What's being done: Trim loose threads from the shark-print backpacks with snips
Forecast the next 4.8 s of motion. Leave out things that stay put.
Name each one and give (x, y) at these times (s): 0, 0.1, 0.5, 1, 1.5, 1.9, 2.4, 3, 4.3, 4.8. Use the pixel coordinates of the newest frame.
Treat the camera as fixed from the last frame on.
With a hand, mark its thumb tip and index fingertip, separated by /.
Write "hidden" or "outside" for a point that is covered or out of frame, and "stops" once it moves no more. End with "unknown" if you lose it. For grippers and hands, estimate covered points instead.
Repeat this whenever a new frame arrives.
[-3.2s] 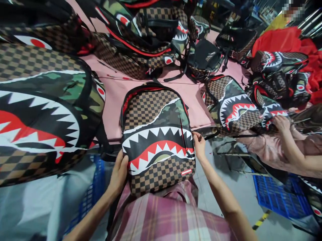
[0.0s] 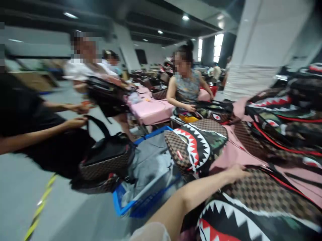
checkered shark-print backpack: hidden (245, 191) (246, 189) outside outside outside outside outside hidden (282, 234)
small black thread snips: hidden hidden hidden hidden outside (273, 233) (270, 240) outside hidden hidden

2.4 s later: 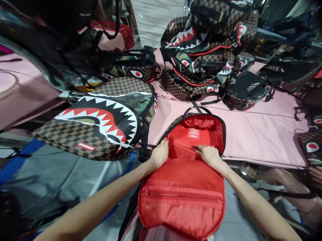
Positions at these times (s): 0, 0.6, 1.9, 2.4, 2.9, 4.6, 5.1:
checkered shark-print backpack: (184, 174) (186, 171) hidden (193, 148) (196, 173) (207, 173) (214, 157)
small black thread snips: (197, 149) (198, 150) hidden hidden (223, 177) (237, 185) (251, 194)
left hand: (166, 147)/(168, 143) (170, 149)/(176, 141) unknown

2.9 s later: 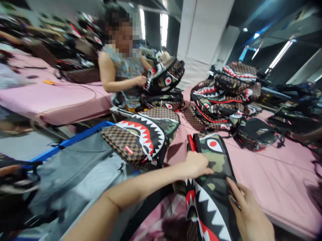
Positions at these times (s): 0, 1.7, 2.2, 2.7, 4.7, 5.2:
checkered shark-print backpack: (211, 191) (220, 196) (226, 181) (227, 192) (218, 202) (220, 206)
small black thread snips: (234, 199) (248, 212) (261, 224) (256, 211) hidden hidden
left hand: (213, 173)/(202, 166) (174, 176)/(175, 177) (199, 186)/(197, 183) (184, 185)/(187, 186) (198, 157)/(198, 158) (195, 174)/(191, 179)
right hand: (232, 198)/(228, 178) (255, 212)/(238, 189) (263, 220)/(249, 197) (265, 216)/(247, 192) (228, 232)/(214, 216) (221, 229)/(213, 222)

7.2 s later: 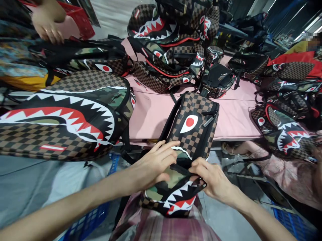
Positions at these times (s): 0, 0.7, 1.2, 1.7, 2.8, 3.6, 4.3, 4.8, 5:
checkered shark-print backpack: (184, 153) (179, 146) (174, 147) (181, 146) (205, 143) (205, 140) stops
small black thread snips: (200, 182) hidden hidden hidden (191, 189) (186, 186) (184, 186) (186, 185) (187, 184)
left hand: (172, 175)/(176, 166) (153, 178)/(163, 174) (152, 172)/(157, 172) (165, 179)/(165, 182) (190, 195)/(191, 193) (187, 193)/(188, 193) (186, 192)/(190, 191) (186, 192)/(189, 190) (186, 192)/(186, 193)
right hand: (196, 175)/(189, 172) (187, 180)/(181, 181) (179, 180)/(178, 185) (186, 179)/(181, 182) (201, 195)/(195, 185) (197, 190)/(191, 183) (192, 189)/(188, 183) (194, 192)/(192, 181) (193, 190)/(191, 182)

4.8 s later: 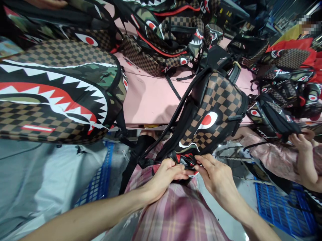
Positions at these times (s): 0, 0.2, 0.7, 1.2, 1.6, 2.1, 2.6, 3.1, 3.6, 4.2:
small black thread snips: (189, 161) (190, 161) (190, 161) (190, 160) (190, 161) (188, 159) (230, 170) (192, 165) (191, 159) (190, 156)
left hand: (191, 166)/(192, 165) (191, 165)/(190, 167) (190, 165)/(190, 166) (190, 166)/(188, 170) (190, 165)/(192, 166) (188, 167)/(187, 168) (187, 164)/(185, 170) (189, 165)/(190, 168) (187, 164)/(188, 168) (186, 165)/(186, 169)
right hand: (198, 166)/(195, 158) (197, 165)/(193, 159) (196, 163)/(192, 161) (196, 162)/(193, 161) (195, 162)/(192, 160) (191, 164)/(188, 155) (217, 164)/(219, 172) (199, 164)/(198, 164) (202, 159)/(200, 165) (199, 159)/(199, 163)

